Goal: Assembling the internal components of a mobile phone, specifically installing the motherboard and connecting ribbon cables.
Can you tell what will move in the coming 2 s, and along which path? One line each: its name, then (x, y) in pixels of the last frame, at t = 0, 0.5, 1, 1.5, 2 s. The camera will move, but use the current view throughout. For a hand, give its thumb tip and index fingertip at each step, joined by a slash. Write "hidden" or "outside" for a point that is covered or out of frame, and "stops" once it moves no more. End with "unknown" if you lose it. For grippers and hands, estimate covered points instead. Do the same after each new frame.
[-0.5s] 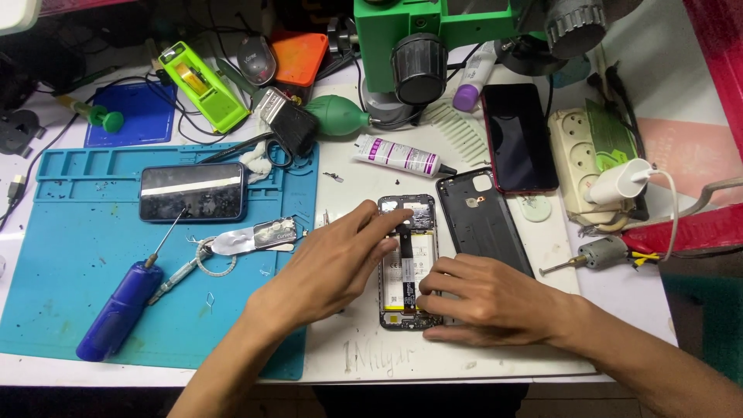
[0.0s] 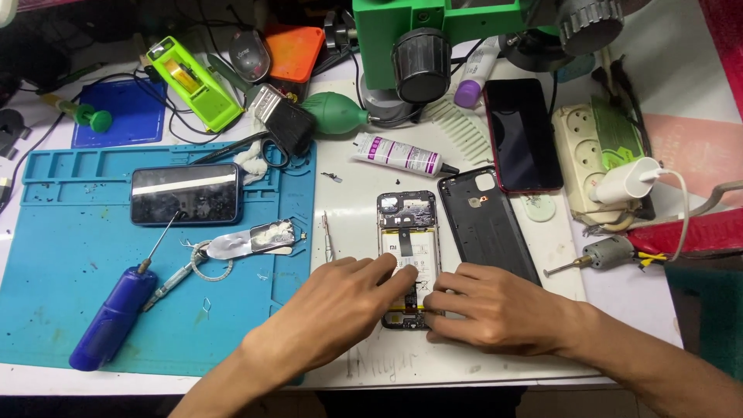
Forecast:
left hand: (360, 292)/(407, 275) (377, 302)/(424, 275) (400, 315)/(435, 285) (393, 314)/(411, 310) (388, 313)/(418, 313)
right hand: (422, 331)/(440, 321) (433, 332)/(435, 318) (443, 321)/(468, 306) (440, 321)/(454, 304) (463, 306)/(440, 302)

